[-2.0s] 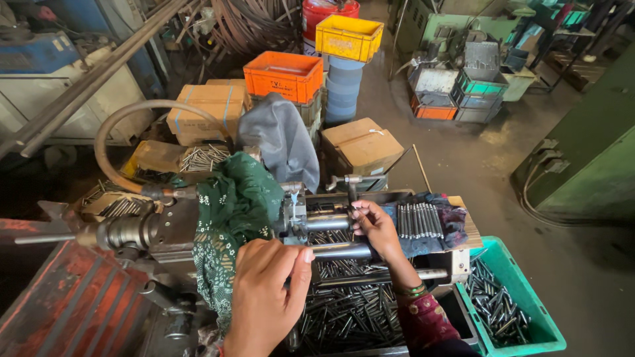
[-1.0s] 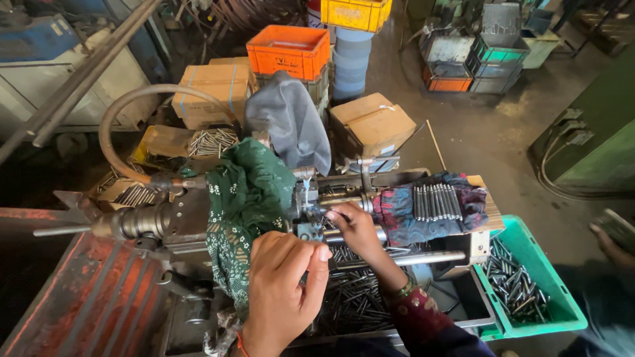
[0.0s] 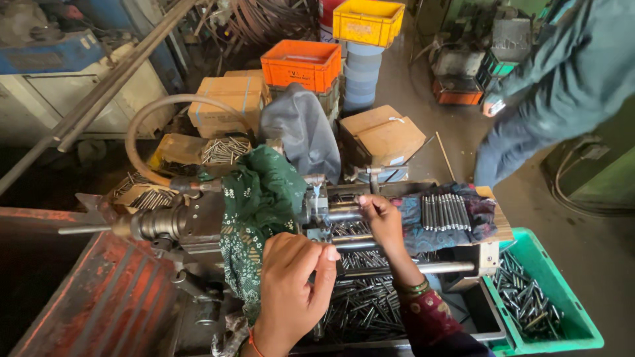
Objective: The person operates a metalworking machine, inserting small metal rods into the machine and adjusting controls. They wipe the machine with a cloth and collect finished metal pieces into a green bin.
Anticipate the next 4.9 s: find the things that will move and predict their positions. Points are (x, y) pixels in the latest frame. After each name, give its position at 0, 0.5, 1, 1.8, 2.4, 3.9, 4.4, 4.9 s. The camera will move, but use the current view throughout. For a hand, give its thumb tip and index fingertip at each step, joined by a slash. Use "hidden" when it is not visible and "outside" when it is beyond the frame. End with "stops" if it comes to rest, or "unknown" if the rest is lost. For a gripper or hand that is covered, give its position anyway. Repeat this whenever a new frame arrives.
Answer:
small steel rod: (347, 206) (327, 209) (317, 210) (319, 207) (318, 208) hidden hidden hidden
left hand: (332, 250)/(327, 260) (331, 250)/(330, 254) (327, 248)/(328, 253) (332, 241)/(333, 246) (332, 244)/(333, 249) (328, 247)/(329, 251) stops
right hand: (363, 200)/(361, 201) (343, 207)/(336, 204) (337, 220)/(322, 206) (337, 227)/(324, 209) (337, 228)/(325, 209) (342, 228)/(347, 199) (426, 195)/(432, 190) (425, 191)/(433, 187)

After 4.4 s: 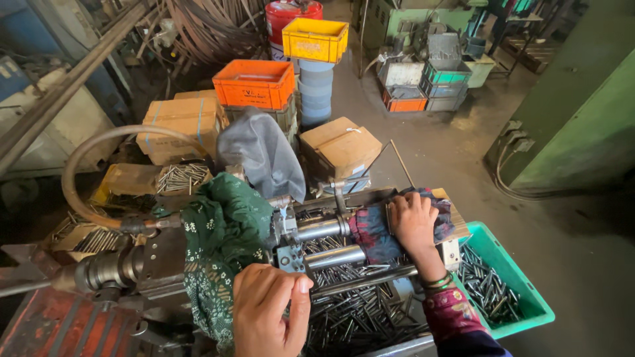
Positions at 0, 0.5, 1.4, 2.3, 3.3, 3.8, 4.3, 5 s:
small steel rod: hidden hidden (363, 212) (323, 222) (328, 212) (331, 213) (321, 224) (321, 228)
left hand: (302, 279)/(304, 283) (302, 277)/(304, 281) (300, 279)/(302, 286) (306, 283)/(302, 281) (299, 291)/(292, 282) (299, 290)/(294, 280) (303, 296)/(301, 292) (305, 289)/(307, 289)
right hand: (391, 205)/(396, 199) (390, 202)/(397, 196) (363, 212)/(365, 209) (324, 221)/(325, 219) (329, 209)/(330, 208) (332, 210)/(332, 208) (325, 224)/(324, 221) (324, 231)/(321, 228)

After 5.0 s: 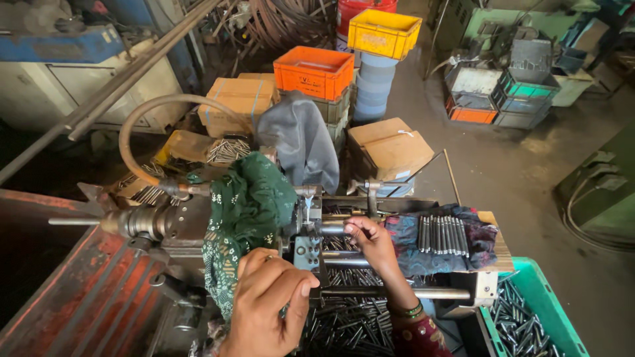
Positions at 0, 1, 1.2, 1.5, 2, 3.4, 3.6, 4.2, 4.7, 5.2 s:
small steel rod: (346, 225) (351, 225) (350, 226) (349, 227) (350, 228) (348, 228) (346, 227) (327, 224) (319, 223) (315, 222)
right hand: (348, 228)/(346, 225) (352, 229)/(352, 224) (350, 230)/(350, 226) (350, 232)/(350, 227) (350, 232)/(350, 228) (350, 232)/(349, 227) (347, 231)/(348, 228) (331, 225)/(333, 224) (322, 224)/(325, 224) (317, 223)/(321, 225)

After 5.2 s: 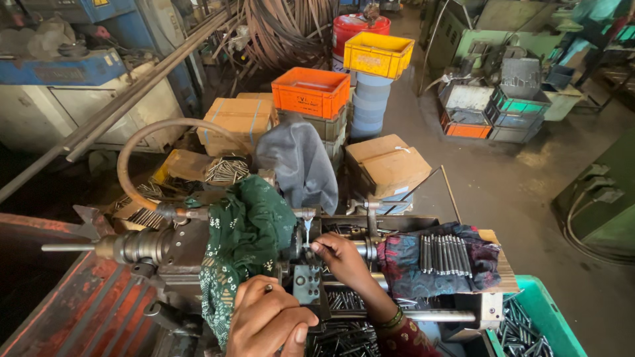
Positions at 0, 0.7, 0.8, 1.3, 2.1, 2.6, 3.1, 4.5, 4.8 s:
small steel rod: (311, 245) (322, 245) (332, 244) (315, 248) (308, 246) stops
left hand: (306, 314)/(308, 318) (304, 324)/(306, 320) stops
right hand: (312, 247)/(317, 248) (335, 246)/(333, 243) (347, 242)/(345, 239) (339, 246)/(331, 242) (325, 264)/(313, 243) (323, 274)/(315, 250) stops

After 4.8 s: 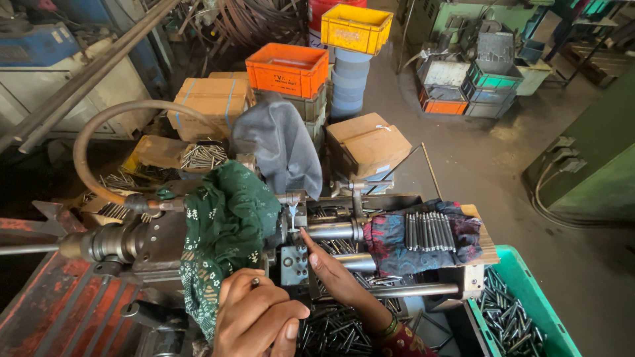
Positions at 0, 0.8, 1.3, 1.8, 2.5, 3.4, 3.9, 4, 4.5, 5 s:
small steel rod: hidden hidden hidden hidden hidden (395, 233) (351, 231) (348, 234) (351, 233) (346, 232)
left hand: (300, 315)/(300, 308) (304, 321)/(302, 310) (300, 315)/(302, 313) (299, 318)/(301, 308) (299, 318)/(302, 312) (299, 318)/(303, 315) (299, 322)/(299, 321) stops
right hand: (312, 256)/(304, 231) (436, 220)/(439, 210) (443, 216)/(448, 212) (444, 216)/(451, 219) (449, 217)/(457, 222) (399, 227)/(403, 222) (351, 226)/(349, 224) (348, 228)/(345, 227) (352, 228)/(351, 225) (347, 229)/(345, 226)

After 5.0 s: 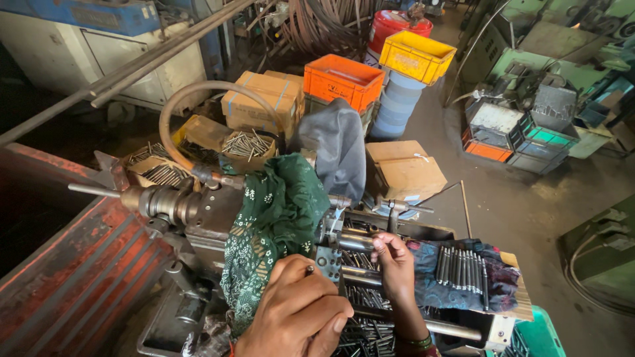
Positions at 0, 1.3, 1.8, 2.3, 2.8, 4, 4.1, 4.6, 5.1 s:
small steel rod: (375, 245) (358, 244) (359, 244) (359, 245) (358, 245) (331, 234) (330, 235) (348, 239) (340, 234)
right hand: (377, 242)/(376, 238) (363, 248)/(360, 243) (364, 248)/(360, 243) (365, 249)/(361, 242) (364, 251)/(360, 243) (335, 236)/(336, 240) (334, 236)/(336, 241) (364, 242)/(362, 242) (351, 233)/(353, 237)

